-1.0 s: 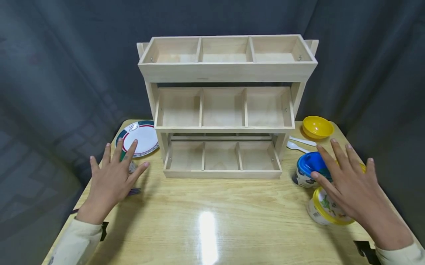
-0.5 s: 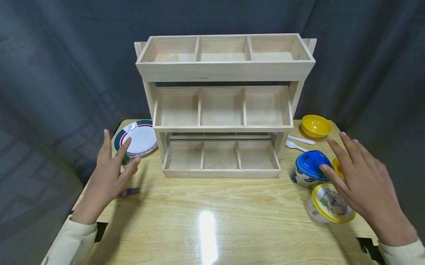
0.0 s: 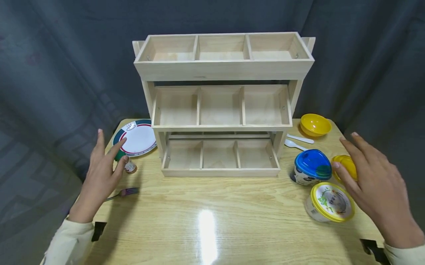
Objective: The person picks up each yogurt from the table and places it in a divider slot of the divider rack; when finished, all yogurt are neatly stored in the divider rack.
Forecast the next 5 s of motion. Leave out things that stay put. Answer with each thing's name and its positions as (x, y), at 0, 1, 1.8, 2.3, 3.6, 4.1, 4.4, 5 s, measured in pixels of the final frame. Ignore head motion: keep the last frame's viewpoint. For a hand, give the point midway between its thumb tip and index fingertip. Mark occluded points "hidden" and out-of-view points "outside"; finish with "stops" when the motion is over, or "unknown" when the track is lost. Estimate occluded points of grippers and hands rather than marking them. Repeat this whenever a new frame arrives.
left hand: (124, 150) (141, 158) (160, 167) (164, 168) (166, 171) stops
right hand: (343, 150) (371, 160) (376, 168) (377, 171) (367, 173) (363, 175) stops

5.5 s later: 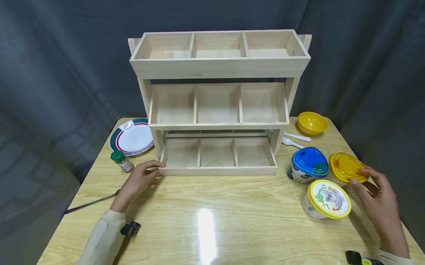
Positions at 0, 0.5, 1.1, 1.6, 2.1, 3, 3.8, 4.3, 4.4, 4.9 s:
yogurt cup with triangular yellow lid: (346, 167) (353, 167) (362, 164) (376, 162) (382, 159) (363, 155) (342, 155) (318, 154) (315, 153) (305, 151)
right hand: (362, 173) (374, 173) (386, 169) (398, 168) (407, 163) (388, 162) (364, 163) (336, 161) (333, 160) (322, 159)

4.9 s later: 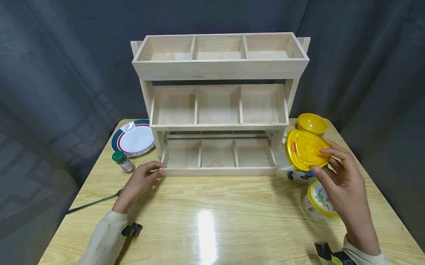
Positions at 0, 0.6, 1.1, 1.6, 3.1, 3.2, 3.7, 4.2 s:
yogurt cup with triangular yellow lid: (305, 151) (287, 151) (270, 153) (259, 155) (223, 152) (221, 152) (206, 152) (196, 152)
right hand: (321, 159) (302, 158) (282, 159) (270, 161) (233, 160) (230, 160) (215, 161) (205, 160)

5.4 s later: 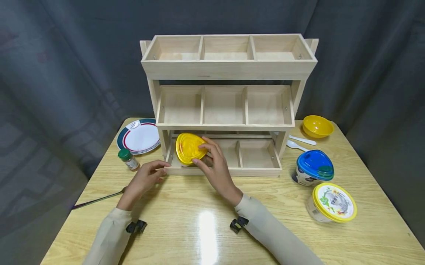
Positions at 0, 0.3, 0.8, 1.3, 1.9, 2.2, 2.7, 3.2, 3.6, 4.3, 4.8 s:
right hand: (197, 154) (195, 153) (193, 155) (193, 155) (198, 153) (204, 154) (217, 159) (240, 161) (255, 163) (271, 170) (299, 176)

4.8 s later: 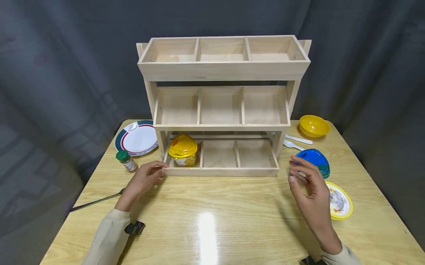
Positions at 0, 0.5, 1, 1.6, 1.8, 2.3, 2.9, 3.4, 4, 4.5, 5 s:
right hand: (295, 174) (312, 176) (331, 179) (348, 180) (353, 181) (359, 190) (361, 201) (354, 205) (347, 206) (344, 205) (342, 205)

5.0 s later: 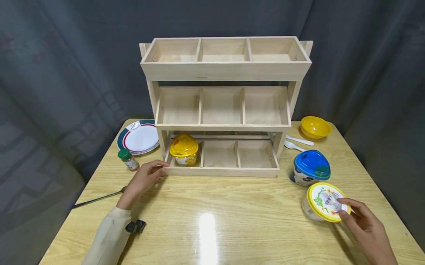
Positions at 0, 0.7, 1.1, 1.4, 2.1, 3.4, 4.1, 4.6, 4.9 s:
round yogurt cup with white, yellow-rimmed lid: (326, 202) (323, 201) (317, 197) (313, 196) (306, 183) (287, 164) (271, 158) (258, 154) (248, 155)
right hand: (343, 207) (340, 205) (335, 200) (330, 199) (324, 185) (303, 167) (285, 160) (271, 155) (261, 154)

